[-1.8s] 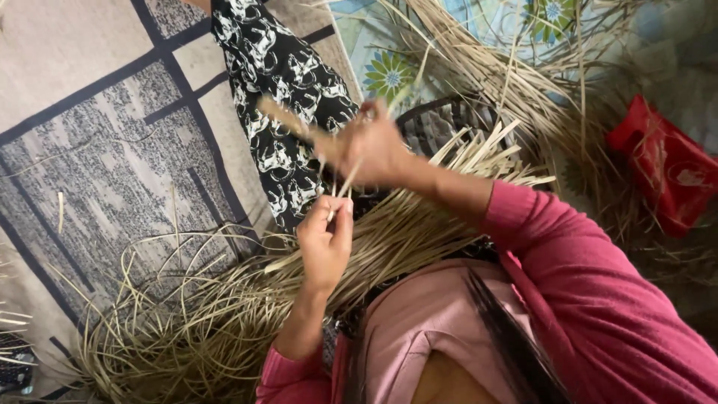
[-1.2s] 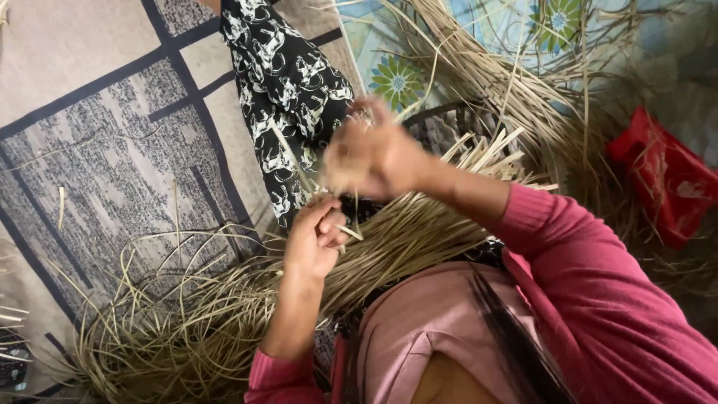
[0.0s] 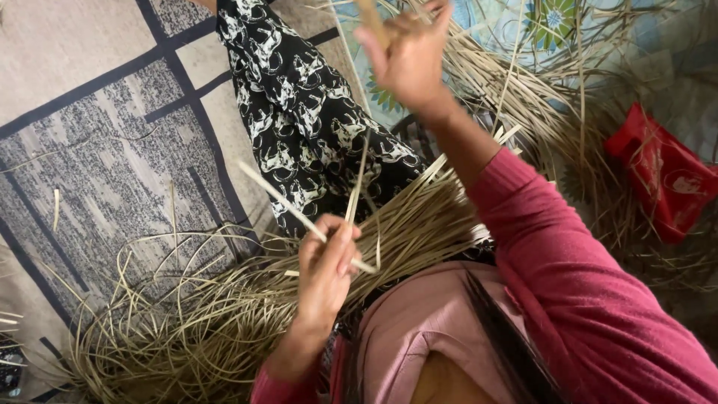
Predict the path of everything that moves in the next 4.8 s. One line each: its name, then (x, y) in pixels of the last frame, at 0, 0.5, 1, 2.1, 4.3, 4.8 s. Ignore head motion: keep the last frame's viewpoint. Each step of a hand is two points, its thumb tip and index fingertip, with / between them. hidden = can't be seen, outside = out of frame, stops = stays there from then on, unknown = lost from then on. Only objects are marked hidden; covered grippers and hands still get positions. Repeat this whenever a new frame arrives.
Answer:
flat bamboo scraper: (374, 22) (307, 131) (295, 170) (300, 163) (308, 149) (335, 107)
few thin dried leaf strips: (350, 219) (342, 218) (347, 229) (322, 193) (350, 213) (341, 192)
left hand: (343, 237)/(352, 234) (336, 230)/(339, 226) (348, 228)/(351, 230) (339, 202)/(336, 185) (354, 211)/(362, 212) (335, 199)/(344, 206)
right hand: (364, 27)/(383, 52) (340, 157)/(346, 169) (307, 184)/(333, 186) (325, 182)/(345, 182) (319, 169)/(333, 162) (354, 130)/(357, 117)

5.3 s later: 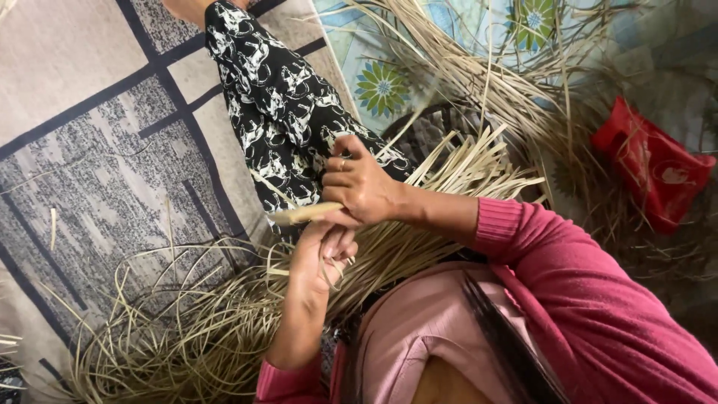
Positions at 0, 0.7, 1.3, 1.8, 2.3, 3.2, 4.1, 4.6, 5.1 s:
flat bamboo scraper: (311, 212) (377, 30) (300, 146) (314, 123) (371, 39) (396, 42) (327, 116) (330, 120) (387, 55)
few thin dried leaf strips: (334, 230) (336, 234) (341, 196) (364, 194) (352, 224) (355, 220) (371, 204) (374, 199) (377, 208)
left hand: (326, 212)/(335, 228) (321, 248)/(330, 252) (348, 192)/(348, 195) (362, 204)/(370, 217) (346, 236)/(353, 239) (349, 225)/(357, 223) (373, 200)/(369, 206) (375, 192)/(375, 195) (355, 218)/(371, 210)
right hand: (321, 219)/(336, 199) (370, 52)/(389, 74) (323, 170)/(352, 179) (327, 143)/(352, 147) (370, 55)/(405, 84) (407, 60)/(410, 73) (382, 120)/(393, 130) (355, 139)/(380, 168) (421, 90)/(416, 84)

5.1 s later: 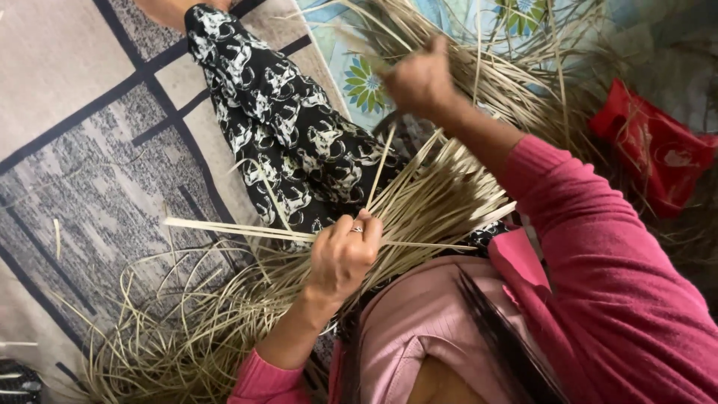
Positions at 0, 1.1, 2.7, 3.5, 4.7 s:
flat bamboo scraper: (368, 54) (377, 29) (262, 99) outside (383, 62)
few thin dried leaf strips: (367, 210) (348, 208) (294, 163) hidden hidden
left hand: (342, 222)/(357, 213) (336, 216)/(342, 223) (297, 175)/(301, 160) unknown
right hand: (405, 87)/(399, 81) (396, 58)/(411, 76) (271, 131)/(295, 135) (416, 4)/(402, 47) (355, 94)/(350, 120)

